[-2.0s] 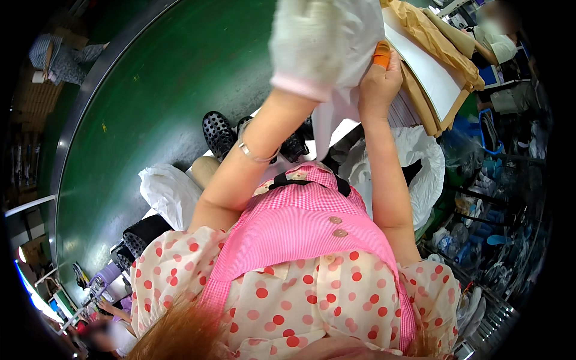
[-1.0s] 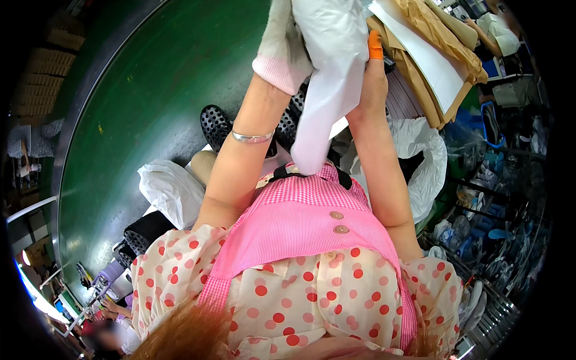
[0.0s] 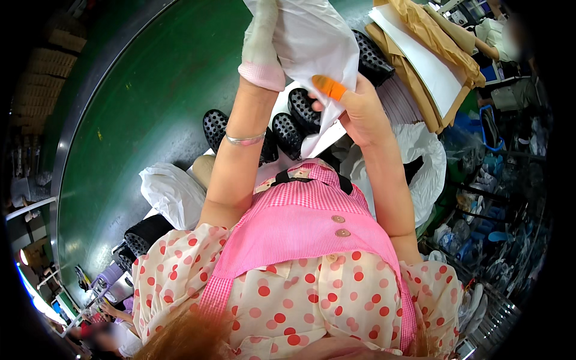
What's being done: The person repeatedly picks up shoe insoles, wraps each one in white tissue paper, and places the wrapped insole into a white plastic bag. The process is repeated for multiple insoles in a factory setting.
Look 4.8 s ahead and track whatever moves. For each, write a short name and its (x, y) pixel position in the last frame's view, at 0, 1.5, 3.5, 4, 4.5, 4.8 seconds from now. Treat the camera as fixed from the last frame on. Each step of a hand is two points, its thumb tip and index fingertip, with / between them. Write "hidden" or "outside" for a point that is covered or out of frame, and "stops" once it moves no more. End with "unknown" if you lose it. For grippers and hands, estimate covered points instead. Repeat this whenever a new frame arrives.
insole wrapped in white tissue: (313, 45) (345, 36) (228, 88) (153, 219) (172, 195) (172, 184)
tan shoe insole: (203, 169) (203, 169) (203, 169) (203, 169) (203, 169) (219, 189)
left hand: (262, 1)/outside (332, 54)/(338, 54) (247, 95)/(250, 78) (169, 222)/(168, 224) (175, 197)/(168, 202) (181, 190)/(167, 189)
right hand: (318, 79)/(314, 70) (378, 53)/(358, 41) (274, 60)/(277, 32) (247, 149)/(238, 154) (244, 167)/(243, 169) (215, 180)/(208, 172)

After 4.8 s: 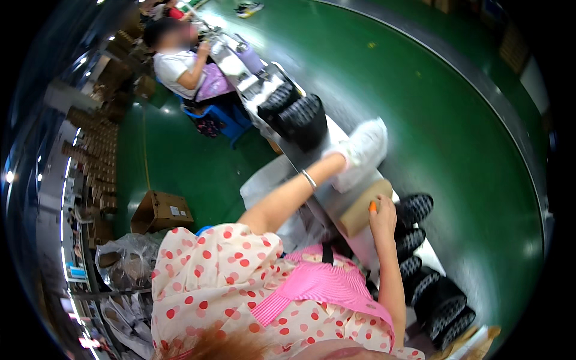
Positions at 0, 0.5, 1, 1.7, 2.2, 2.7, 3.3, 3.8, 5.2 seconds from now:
tan shoe insole: (364, 208) (352, 232) (354, 235) (418, 278) (447, 305) (447, 310) (446, 307) (442, 338) (418, 359)
left hand: (359, 163)/(356, 144) (377, 190)/(370, 179) (369, 195)/(371, 202) (438, 279)/(438, 271) (456, 302)/(463, 302) (461, 309)/(461, 307) (460, 306)/(459, 306) (455, 342)/(454, 336) outside
right hand: (373, 204)/(379, 196) (362, 200)/(378, 195) (361, 217)/(375, 202) (461, 279)/(478, 265) outside outside (445, 359)/outside outside outside/(450, 358)

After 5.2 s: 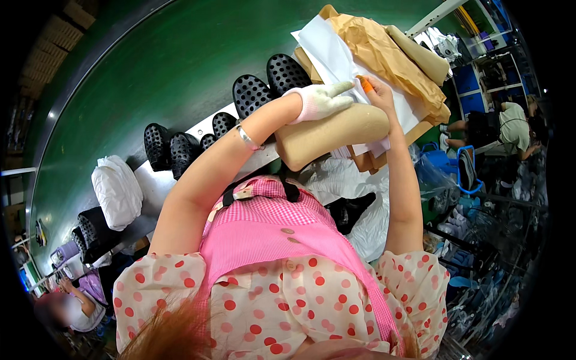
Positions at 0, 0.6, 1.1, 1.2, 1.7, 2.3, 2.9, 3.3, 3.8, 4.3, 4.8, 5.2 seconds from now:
tan shoe insole: (331, 133) (331, 137) (268, 131) (252, 128) (197, 67) (202, 118) (208, 110) (208, 113) (225, 80) (227, 91) (219, 81) (187, 109)
white tissue paper sheet: (351, 76) (394, 65) (380, 68) (268, 64) (162, 155) (203, 177) (221, 181) (213, 185) (211, 174) (183, 149) (170, 144) (132, 148)
left hand: (349, 101)/(352, 84) (354, 109)/(346, 92) (265, 99)/(275, 105) (252, 94)/(262, 100) (189, 106)/(199, 100) (187, 113)/(201, 103) (190, 116)/(203, 108) (197, 119)/(211, 110) (185, 99)/(186, 68) (186, 40)/(188, 27) (199, 81)/(208, 66) (152, 67)/(186, 59)
right hand: (361, 81)/(355, 81) (435, 45)/(431, 36) (407, 50)/(405, 18) (280, 99)/(273, 77) (194, 172)/(190, 157) (221, 106)/(241, 72) (217, 160)/(245, 118) (205, 144)/(237, 102) (212, 109)/(252, 68) (211, 101)/(271, 56) (200, 79)/(270, 44) (197, 90)/(216, 72)

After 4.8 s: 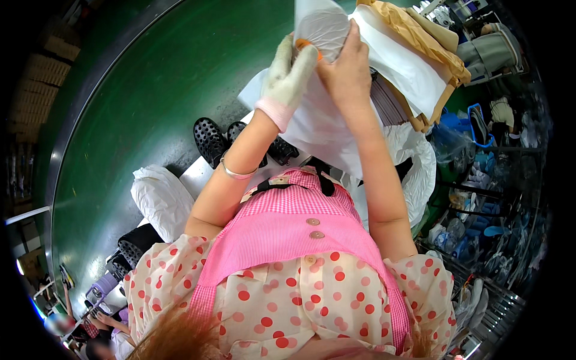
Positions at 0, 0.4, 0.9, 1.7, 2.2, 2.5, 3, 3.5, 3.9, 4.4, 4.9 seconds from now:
tan shoe insole: (320, 54) (283, 82) (288, 96) (287, 85) (282, 93) (305, 81) (287, 79) (274, 66) (272, 57) (285, 49) (269, 53)
white tissue paper sheet: (317, 103) (292, 104) (294, 109) (299, 102) (283, 106) (303, 102) (286, 100) (273, 83) (275, 76) (287, 63) (272, 59)
left hand: (309, 51)/(297, 42) (240, 38)/(271, 34) (253, 61)/(272, 61) (265, 57)/(269, 54) (246, 39)/(274, 44) (263, 45)/(288, 41) (250, 41)/(279, 42) (235, 47)/(283, 42) (238, 39)/(285, 33) (265, 55)/(281, 59) (239, 38)/(254, 30)
right hand: (300, 51)/(358, 24) (308, 59)/(310, 46) (319, 60)/(307, 65) (295, 72)/(306, 38) (316, 83)/(295, 87) (341, 55)/(312, 59) (335, 70)/(297, 73) (312, 71)/(286, 83) (318, 75)/(301, 87) (289, 74)/(301, 49) (280, 97)/(286, 90)

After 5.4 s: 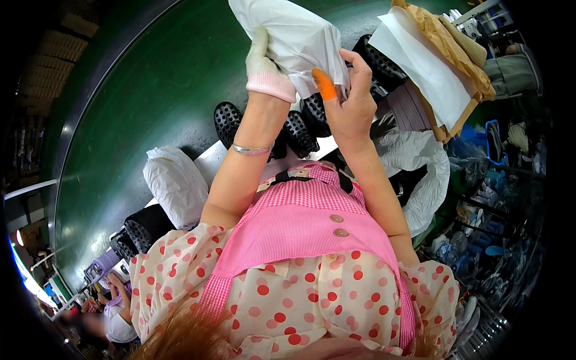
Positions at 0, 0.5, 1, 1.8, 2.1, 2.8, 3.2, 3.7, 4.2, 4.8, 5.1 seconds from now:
tan shoe insole: (292, 40) (293, 36) (307, 33) (300, 58) (283, 56) (335, 60) (321, 66) (299, 55) (176, 156) (178, 185) (178, 184)
white tissue paper sheet: (295, 43) (293, 36) (307, 33) (300, 58) (283, 56) (335, 60) (321, 66) (299, 55) (176, 156) (178, 185) (178, 184)
left hand: (258, 24)/(275, 21) (262, 27)/(284, 19) (265, 20)/(288, 12) (251, 45)/(297, 36) (231, 47)/(274, 27) (302, 34)/(286, 2) (232, 8)/(262, 17) (244, 55)/(252, 49) (185, 162)/(171, 156) (175, 190)/(163, 195) (163, 197)/(167, 195)
right hand: (317, 77)/(344, 55) (321, 82)/(323, 65) (327, 85)/(318, 76) (344, 84)/(333, 72) (367, 71)/(335, 62) (387, 74)/(366, 66) (383, 71)/(368, 75) (350, 55)/(325, 51) (262, 104)/(249, 113) (216, 173)/(213, 175) (178, 208)/(171, 178)

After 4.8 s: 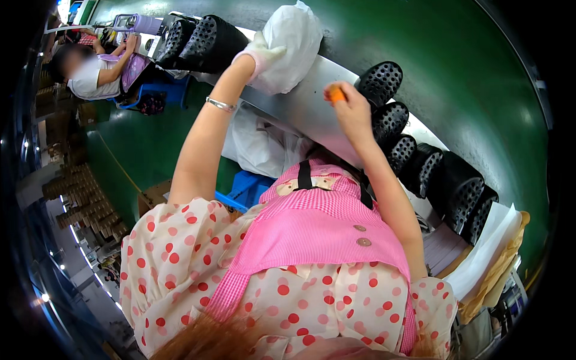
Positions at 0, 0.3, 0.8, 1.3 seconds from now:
tan shoe insole: (288, 51) (293, 51) (296, 55) (322, 70)
white tissue paper sheet: (288, 51) (293, 51) (296, 55) (322, 70)
left hand: (283, 50)/(265, 39) (268, 41)/(268, 43) (283, 45)/(297, 56) (295, 15)/(301, 22)
right hand: (334, 92)/(329, 88) (272, 66)/(298, 42) (286, 91)/(319, 62) (306, 110)/(359, 80)

